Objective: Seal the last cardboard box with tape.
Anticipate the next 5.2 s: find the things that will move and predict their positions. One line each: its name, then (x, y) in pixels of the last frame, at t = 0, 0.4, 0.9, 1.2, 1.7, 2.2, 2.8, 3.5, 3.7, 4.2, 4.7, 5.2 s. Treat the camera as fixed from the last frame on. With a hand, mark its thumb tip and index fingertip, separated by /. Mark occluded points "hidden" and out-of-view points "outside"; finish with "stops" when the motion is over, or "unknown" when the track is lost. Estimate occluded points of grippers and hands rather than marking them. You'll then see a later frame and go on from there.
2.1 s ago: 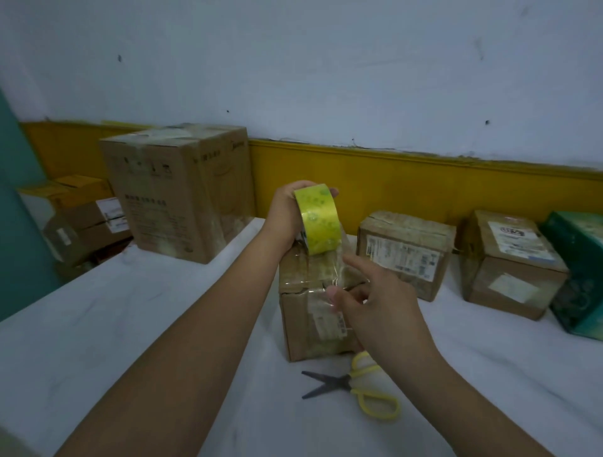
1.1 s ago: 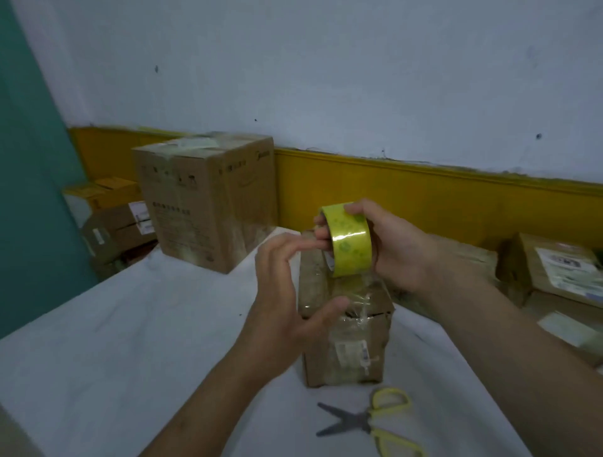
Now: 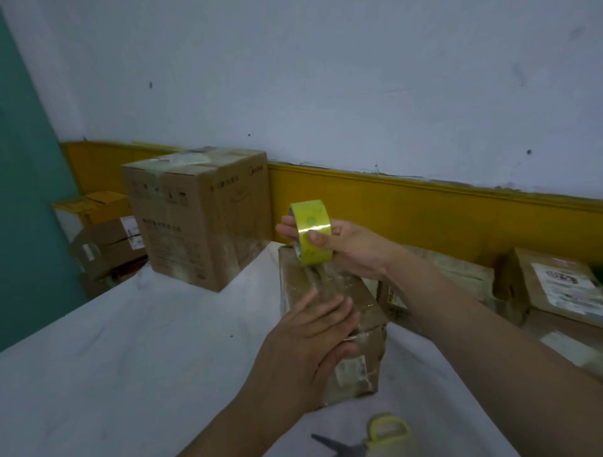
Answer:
yellow tape roll: (312, 232) (307, 232) (310, 232) (312, 205) (330, 221) (324, 217) (330, 229) (329, 244) (328, 244) (333, 242) (337, 241) (342, 241)
small worn cardboard box: (334, 320) (332, 321) (335, 331) (342, 320) (360, 326) (372, 323) (379, 324) (387, 329) (387, 336) (392, 343) (388, 343) (385, 335)
left hand: (354, 337)/(358, 312) (353, 332)/(358, 317) (296, 245)/(304, 246) (289, 249)/(306, 242) (315, 250)/(316, 246) (327, 253)/(308, 218) (327, 253)/(335, 232) (361, 279)/(370, 268) (361, 295)/(381, 286) (394, 337)/(411, 321) (433, 373)/(445, 317) (333, 245)/(352, 272)
right hand: (307, 232)/(286, 218) (296, 212)/(284, 217) (294, 196)/(283, 212) (301, 177)/(285, 190) (321, 189)/(300, 206) (314, 222)/(303, 202) (326, 243)/(314, 232) (329, 239)/(351, 253) (328, 239)/(358, 249) (332, 240)/(364, 247) (337, 238)/(366, 253) (376, 282)/(385, 280)

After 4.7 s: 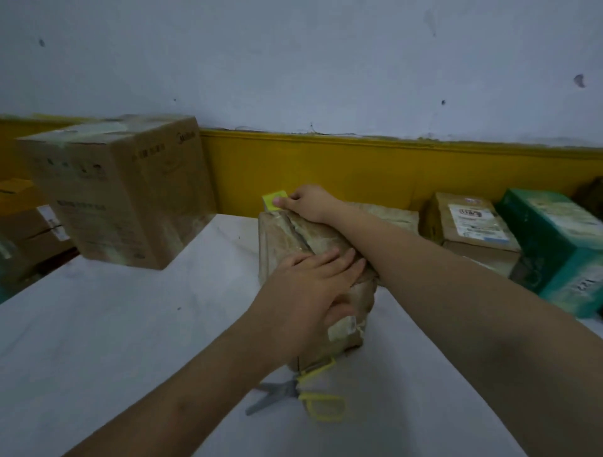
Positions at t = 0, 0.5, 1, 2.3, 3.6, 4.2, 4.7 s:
yellow tape roll: (275, 202) (274, 199) (291, 258) (296, 180) (315, 217) (304, 242) (321, 358)
small worn cardboard box: (316, 283) (319, 279) (389, 281) (368, 274) (346, 284) stops
yellow-handled scissors: (295, 389) (295, 389) (295, 389) (295, 389) (295, 389) (357, 448) (318, 162)
left hand: (359, 303)/(368, 254) (267, 204)/(291, 230) (286, 248)/(277, 232) (277, 172)/(279, 159) (312, 177)/(307, 200) (308, 207)/(327, 226) (328, 311)/(344, 329)
right hand: (275, 199)/(303, 210) (309, 233)/(319, 231) (339, 223)/(336, 203) (402, 236)/(420, 176) (342, 327)/(334, 316) outside/(383, 419) (303, 173)/(299, 200)

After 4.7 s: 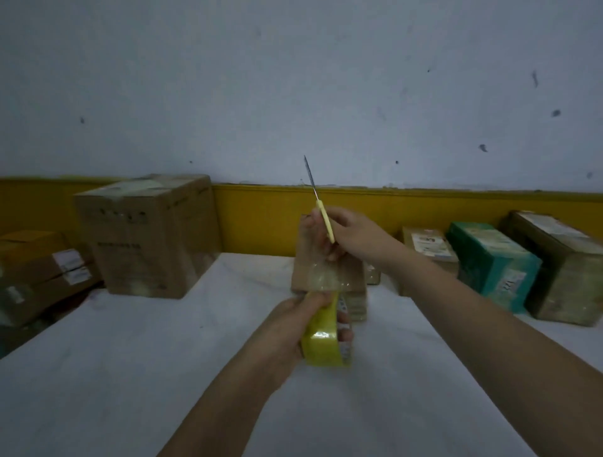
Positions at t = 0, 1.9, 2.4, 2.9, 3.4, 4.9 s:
yellow tape roll: (326, 330) (312, 407) (299, 388) (294, 387) outside outside
yellow-handled scissors: (319, 203) (382, 382) (360, 379) (362, 372) stops
left hand: (329, 296)/(340, 310) (320, 361)/(322, 365) (305, 344)/(307, 348) (298, 354)/(300, 342) outside/(193, 445) (199, 392)/(192, 359)
right hand: (310, 209)/(306, 227) (397, 377)/(397, 377) (383, 357)/(384, 366) (350, 320)/(340, 277) (182, 432)/(199, 439) (216, 427)/(211, 418)

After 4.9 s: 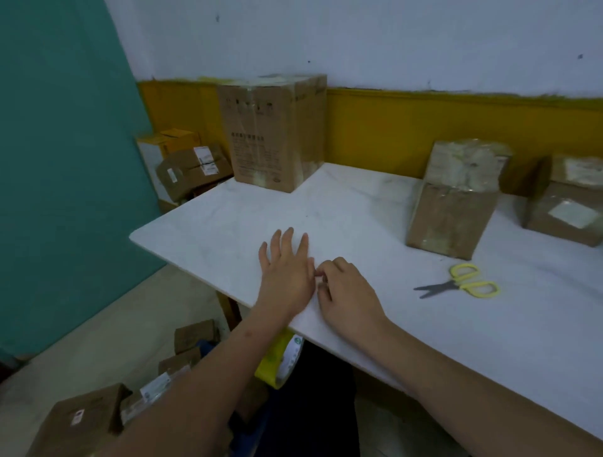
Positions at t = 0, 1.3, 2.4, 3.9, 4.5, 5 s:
yellow tape roll: (280, 358) hidden hidden (285, 352) (251, 349) (263, 275)
small worn cardboard box: (452, 203) (466, 174) (466, 177) (423, 210) stops
left hand: (308, 255)/(303, 232) (460, 161)/(439, 140) (456, 197)/(436, 171) (287, 305)/(292, 317) (285, 303)/(270, 310) (300, 230)/(299, 236)
right hand: (322, 279)/(317, 274) (477, 157)/(500, 132) (472, 197)/(480, 173) (274, 281)/(259, 273) (276, 317)/(263, 301) (304, 241)/(313, 257)

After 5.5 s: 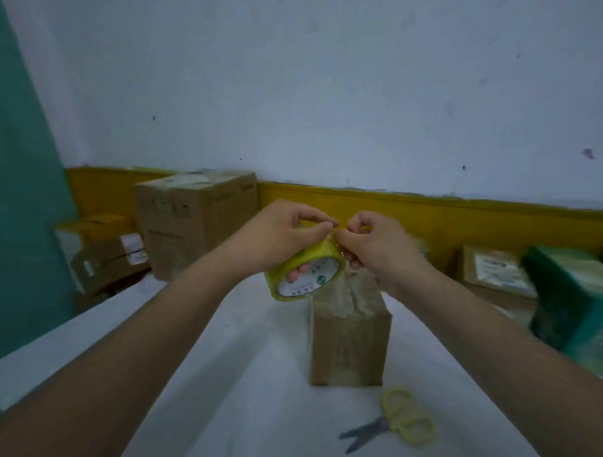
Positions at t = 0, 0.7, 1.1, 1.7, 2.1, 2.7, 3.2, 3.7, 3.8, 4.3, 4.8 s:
yellow tape roll: (305, 267) (281, 262) (264, 277) (287, 305) (298, 290) (316, 293) (326, 324) (329, 317) (327, 316) (371, 250) (386, 248)
small worn cardboard box: (349, 325) (349, 325) (349, 325) (348, 310) (355, 313) (388, 306) (399, 319) (395, 323) (391, 322) (398, 319) (399, 322)
left hand: (331, 223)/(340, 226) (328, 238)/(290, 240) (305, 257)/(273, 260) (311, 274)/(282, 284) (326, 265)/(297, 275) (331, 265)/(309, 284) (356, 285)/(323, 300) (351, 307)/(338, 295) (340, 316)/(331, 295) (360, 259)/(359, 260) (366, 243)/(366, 245)
right hand: (332, 228)/(348, 237) (379, 248)/(381, 243) (400, 275)/(401, 265) (331, 279)/(346, 282) (316, 292)/(340, 258) (391, 281)/(391, 266) (430, 304)/(422, 309) (378, 317)/(389, 284) (380, 317)/(390, 283) (418, 294)/(406, 316) (412, 262)/(400, 265)

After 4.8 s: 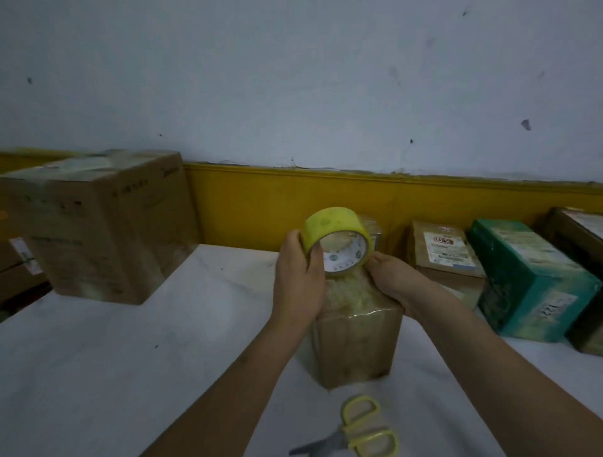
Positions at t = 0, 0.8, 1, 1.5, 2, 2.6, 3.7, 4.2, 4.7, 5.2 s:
yellow tape roll: (336, 241) (300, 258) (320, 261) (260, 313) (346, 243) (276, 274) (327, 312) (321, 320) (322, 326) (318, 327)
small worn cardboard box: (354, 320) (323, 321) (333, 324) (335, 315) (356, 322) (354, 311) (358, 285) stops
yellow-handled scissors: (344, 439) (344, 439) (344, 439) (344, 439) (344, 439) (344, 439) (348, 432) (337, 219) (382, 274) (344, 293)
left hand: (314, 237)/(314, 239) (289, 269)/(291, 265) (300, 263)/(305, 266) (242, 303)/(248, 307) (327, 247)/(330, 258) (255, 269)/(261, 265) (338, 275)/(347, 288) (340, 284)/(348, 293) (342, 288)/(345, 296) (333, 292)/(346, 305)
right hand: (365, 252)/(353, 254) (351, 304)/(338, 310) (354, 252)/(346, 258) (353, 260)/(352, 254) (368, 249)/(352, 263) (366, 249)/(357, 256) (372, 443)/(353, 410) (339, 220)/(346, 236) (387, 271)/(391, 293) (338, 295)/(367, 316)

